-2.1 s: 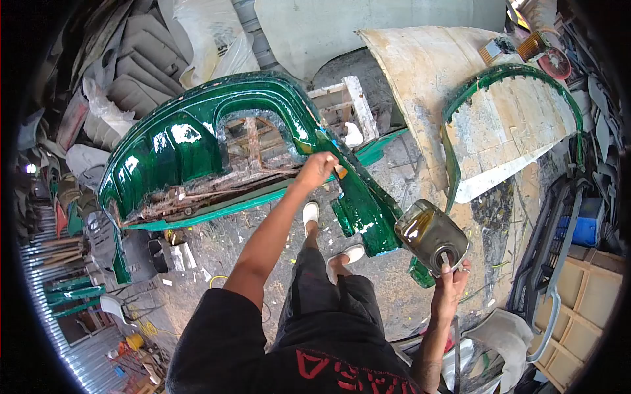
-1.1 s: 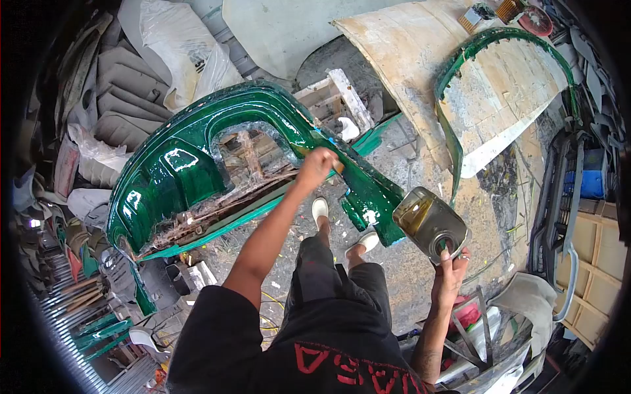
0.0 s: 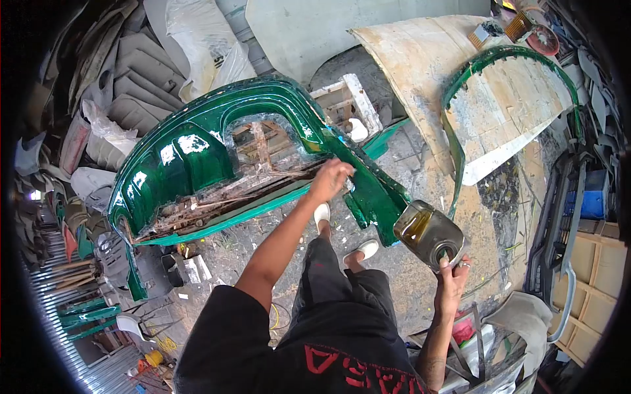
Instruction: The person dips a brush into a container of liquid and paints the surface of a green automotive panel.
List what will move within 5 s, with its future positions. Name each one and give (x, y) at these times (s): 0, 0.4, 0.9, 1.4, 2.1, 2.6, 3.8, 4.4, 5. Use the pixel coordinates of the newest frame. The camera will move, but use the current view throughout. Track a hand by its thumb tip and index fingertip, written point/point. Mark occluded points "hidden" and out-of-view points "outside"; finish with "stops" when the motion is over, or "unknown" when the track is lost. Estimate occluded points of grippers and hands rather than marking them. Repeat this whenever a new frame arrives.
small paintbrush with pale handle: (349, 177) (322, 118) (286, 85) (307, 119) (238, 90) (293, 99) (310, 140) (308, 144) (293, 114)
cut-open plastic jug of amber liquid: (429, 235) (412, 223) (380, 187) (329, 124) (329, 119) (369, 162) (363, 166) (333, 149) (354, 168)
left hand: (347, 171)/(351, 170) (325, 119)/(323, 120) (288, 86)/(289, 84) (309, 121)/(312, 117) (235, 96)/(237, 90) (293, 111)/(298, 101) (307, 158)/(313, 145) (306, 142)/(309, 140) (291, 132)/(295, 119)
right hand: (444, 262)/(457, 251) (427, 250)/(443, 237) (396, 209)/(416, 202) (330, 138)/(360, 134) (341, 131)/(363, 130) (384, 182)/(399, 178) (376, 185)/(394, 183) (331, 164)/(361, 160) (362, 186)/(385, 183)

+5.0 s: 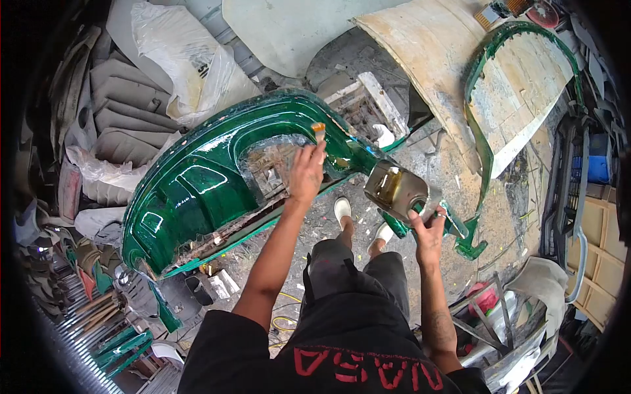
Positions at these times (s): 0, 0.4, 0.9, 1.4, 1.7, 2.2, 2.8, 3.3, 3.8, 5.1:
small paintbrush with pale handle: (319, 136) (345, 169) (360, 176) (340, 163) (352, 161) (346, 165) (335, 164) (341, 168) (343, 160) (332, 146)
cut-open plastic jug of amber liquid: (398, 192) (433, 225) (452, 248) (460, 250) (465, 250) (473, 250) (463, 243) (429, 224) (410, 206) (369, 162)
left hand: (321, 157)/(324, 142) (339, 176)/(345, 170) (357, 186)/(361, 176) (335, 159)/(334, 158) (350, 155)/(348, 158) (344, 157)/(344, 162) (332, 161)/(332, 160) (344, 182)/(346, 177) (342, 164)/(343, 164) (333, 148)/(339, 143)
right hand: (411, 214)/(430, 203) (448, 251)/(460, 234) (466, 272)/(474, 257) (473, 272)/(482, 257) (478, 273)/(486, 258) (485, 274)/(493, 259) (476, 267)/(485, 251) (443, 253)/(454, 240) (425, 234)/(439, 222) (373, 182)/(399, 171)

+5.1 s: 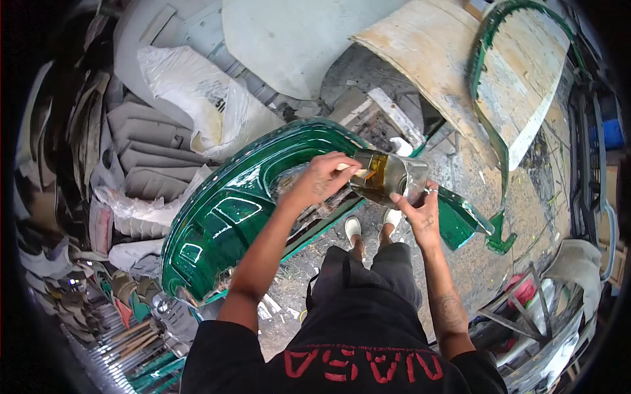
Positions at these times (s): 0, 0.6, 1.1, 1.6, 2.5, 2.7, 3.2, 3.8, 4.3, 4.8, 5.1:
small paintbrush with pale handle: (352, 169) (274, 166) (321, 154) (278, 169) (286, 165) (317, 156) (333, 162) (348, 162) (345, 163) (329, 157) (282, 167)
cut-open plastic jug of amber liquid: (387, 178) (343, 158) (419, 183) (433, 185) (427, 189) (429, 191) (441, 201) (446, 205) (440, 198) (415, 181) (405, 171)
left hand: (354, 171)/(358, 166) (262, 166)/(267, 164) (323, 159)/(324, 152) (283, 180)/(286, 170) (296, 174)/(296, 163) (327, 170)/(332, 160) (328, 165)/(335, 164) (349, 166)/(349, 166) (340, 171)/(346, 166) (319, 173)/(323, 163) (276, 175)/(278, 169)
right hand: (394, 197)/(417, 183) (350, 174)/(379, 162) (437, 206)/(447, 199) (451, 210)/(460, 200) (448, 214)/(458, 200) (447, 217)/(458, 204) (455, 226)/(466, 211) (457, 232)/(469, 222) (455, 224)/(467, 213) (437, 205)/(446, 190) (429, 193)/(438, 180)

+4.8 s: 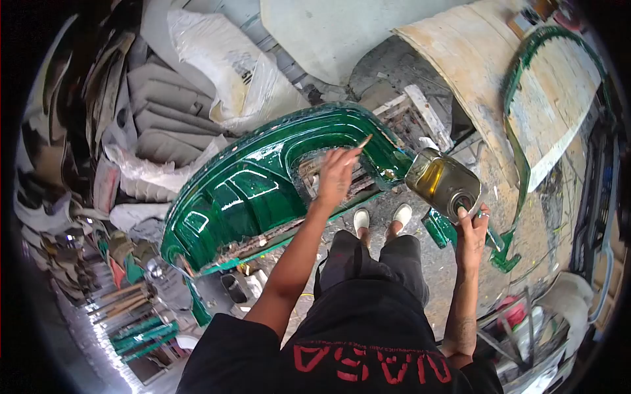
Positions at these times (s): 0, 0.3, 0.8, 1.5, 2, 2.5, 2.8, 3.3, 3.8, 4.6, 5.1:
small paintbrush with pale handle: (361, 145) (308, 147) (358, 140) (343, 141) (278, 169) (267, 175) (286, 174) (257, 158) (296, 143) (300, 145) (310, 143)
cut-open plastic jug of amber liquid: (444, 184) (435, 173) (431, 168) (456, 174) (414, 171) (336, 177) (315, 167) (358, 153) (430, 165) (449, 163) (438, 157)
left hand: (348, 159)/(355, 150) (302, 155)/(304, 149) (360, 132)/(356, 133) (336, 127)/(334, 132) (267, 171)/(271, 170) (256, 178)/(262, 173) (285, 174)/(289, 167) (254, 167)/(256, 161) (296, 154)/(300, 147) (297, 158)/(300, 150) (308, 155)/(311, 150)
right hand: (461, 211)/(471, 198) (456, 199)/(465, 187) (452, 190)/(463, 177) (477, 197)/(484, 185) (441, 192)/(450, 176) (351, 194)/(371, 174) (321, 184)/(346, 164) (374, 169)/(394, 157) (454, 187)/(464, 174) (478, 182)/(483, 169) (466, 176)/(474, 159)

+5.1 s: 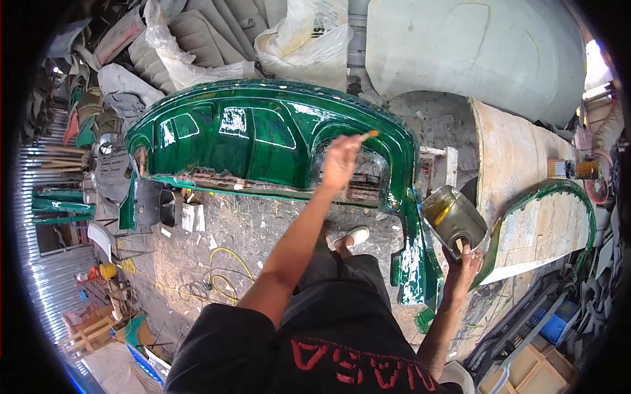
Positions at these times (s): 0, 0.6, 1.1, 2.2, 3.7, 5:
small paintbrush with pale handle: (364, 137) (387, 148) (394, 155) (303, 151) (296, 153) (297, 136)
cut-open plastic jug of amber liquid: (454, 221) (453, 225) (455, 227) (421, 215) (322, 163) (392, 221)
left hand: (356, 146)/(360, 143) (378, 158)/(383, 150) (384, 168)/(389, 159) (298, 162)/(300, 152) (295, 154)/(301, 150) (293, 153)/(298, 138)
right hand: (468, 248)/(474, 239) (468, 253)/(474, 243) (470, 256)/(474, 247) (437, 246)/(447, 238) (320, 180)/(348, 178) (404, 252)/(413, 245)

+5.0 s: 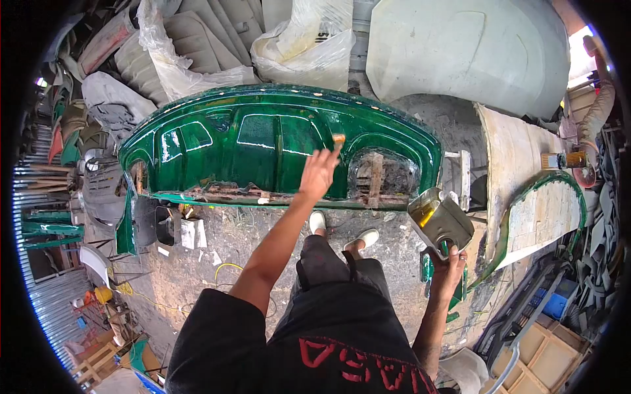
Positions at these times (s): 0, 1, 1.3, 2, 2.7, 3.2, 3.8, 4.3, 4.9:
small paintbrush with pale handle: (337, 146) (325, 131) (324, 136) (298, 126) (307, 136) (311, 161) (328, 171) (323, 162) (339, 119)
cut-open plastic jug of amber liquid: (441, 223) (432, 222) (424, 216) (400, 203) (398, 203) (370, 178) (359, 171) (363, 164) (406, 151)
left hand: (334, 163)/(338, 148) (321, 132)/(325, 129) (321, 153)/(325, 139) (299, 140)/(297, 131) (299, 139)/(309, 137) (298, 159)/(306, 157) (319, 172)/(316, 168) (314, 165)/(312, 161) (330, 123)/(328, 117)
right hand: (457, 248)/(457, 241) (449, 251)/(448, 245) (441, 245)/(443, 235) (423, 229)/(422, 216) (421, 228)/(419, 215) (385, 199)/(400, 189) (367, 190)/(386, 182) (379, 179)/(390, 175) (424, 170)/(426, 172)

